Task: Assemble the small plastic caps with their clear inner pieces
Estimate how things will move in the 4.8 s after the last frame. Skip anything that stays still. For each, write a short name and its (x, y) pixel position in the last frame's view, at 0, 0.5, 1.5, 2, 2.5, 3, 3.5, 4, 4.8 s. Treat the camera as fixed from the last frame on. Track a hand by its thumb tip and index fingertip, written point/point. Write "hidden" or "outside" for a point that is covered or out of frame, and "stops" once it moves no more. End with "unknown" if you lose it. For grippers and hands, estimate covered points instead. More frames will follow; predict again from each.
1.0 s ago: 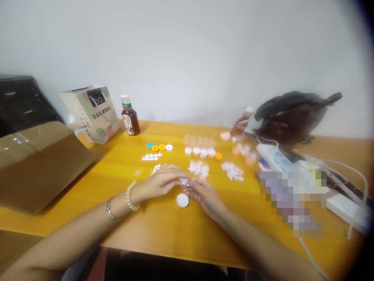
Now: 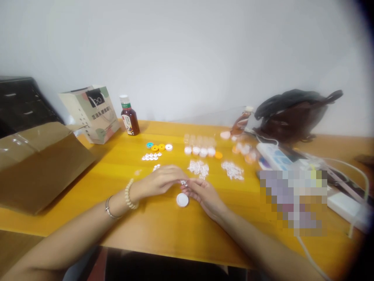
white round cap base: (182, 200) (182, 200) (182, 200) (182, 200) (183, 196) (183, 191) stops
left hand: (178, 181)/(190, 181) (178, 181)/(191, 181) (184, 177)/(185, 177) (183, 179)/(183, 179) (181, 183)/(181, 183) (182, 185)/(182, 184) (181, 188)/(180, 189) (182, 162)/(182, 160) (187, 139)/(188, 136)
right hand: (188, 181)/(185, 183) (187, 181)/(185, 184) (186, 181)/(186, 183) (186, 182)/(187, 184) (181, 201)/(183, 192) (180, 196)/(184, 191) stops

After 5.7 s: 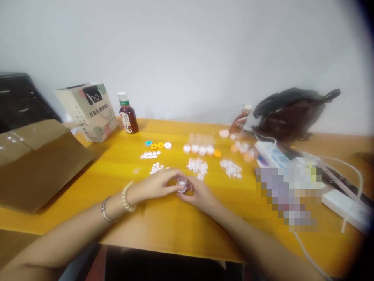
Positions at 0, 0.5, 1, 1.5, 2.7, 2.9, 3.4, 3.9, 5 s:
left hand: (183, 188)/(186, 181) (181, 187)/(187, 182) (181, 177)/(183, 171) (183, 177)/(184, 172) (183, 177)/(183, 172) (182, 177)/(185, 168) (182, 177)/(180, 173) (183, 176)/(178, 174) (178, 170)/(183, 160)
right hand: (180, 192)/(180, 186) (178, 193)/(180, 186) (180, 188)/(181, 182) (180, 188)/(185, 184) (179, 188)/(181, 183) (182, 187)/(179, 180) (181, 188)/(178, 180) (181, 186)/(177, 178) (183, 185)/(177, 178)

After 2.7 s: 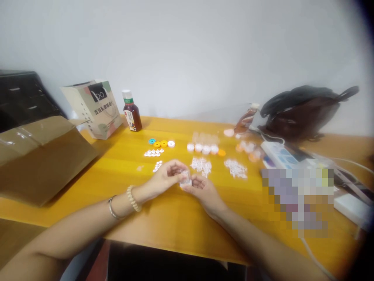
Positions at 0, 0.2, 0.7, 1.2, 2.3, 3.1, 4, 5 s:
left hand: (187, 175)/(186, 170) (186, 175)/(189, 166) (186, 176)/(184, 171) (187, 174)/(181, 173) (181, 168)/(187, 158) (181, 169)/(183, 155) (186, 176)/(187, 161) (186, 183)/(189, 170)
right hand: (182, 186)/(185, 181) (185, 185)/(183, 178) (185, 186)/(181, 178) (185, 185)/(181, 176) (187, 183)/(181, 176) (186, 185)/(180, 178) (185, 185)/(180, 179) (193, 183)/(191, 172)

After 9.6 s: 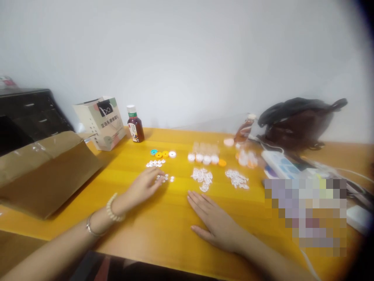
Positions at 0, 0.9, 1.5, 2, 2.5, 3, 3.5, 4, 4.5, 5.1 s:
teal plastic disc: (154, 152) (154, 152) (154, 151) (154, 151) (175, 175) (186, 197) (186, 198) stops
left hand: (163, 180)/(165, 178) (184, 193)/(186, 196) (161, 157)/(161, 155) (156, 155)/(155, 151) (174, 180)/(178, 170) (187, 206)/(189, 194) (184, 206)/(189, 193) (184, 204)/(187, 194) (154, 173)/(155, 175) (142, 176)/(143, 177)
right hand: (194, 227)/(187, 199) (198, 199)/(190, 194) (192, 200)/(187, 191) (190, 201)/(185, 195) (194, 199)/(189, 189) (193, 199)/(189, 191) (191, 202)/(188, 192) (190, 203)/(188, 196) (189, 204)/(188, 197) (190, 201)/(188, 195)

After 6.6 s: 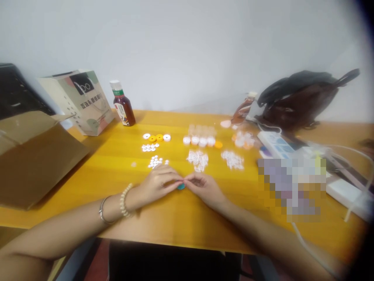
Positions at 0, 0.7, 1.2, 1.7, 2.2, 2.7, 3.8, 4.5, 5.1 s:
small white plastic insert: hidden hidden hidden hidden hidden hidden (160, 159) (165, 163) (168, 167)
left hand: (180, 184)/(184, 181) (181, 184)/(183, 183) (178, 185)/(184, 180) (172, 190)/(183, 178) (171, 193)/(182, 181) (172, 193)/(182, 182) (161, 162)/(162, 161) (164, 164)/(164, 165) (166, 170)/(168, 168)

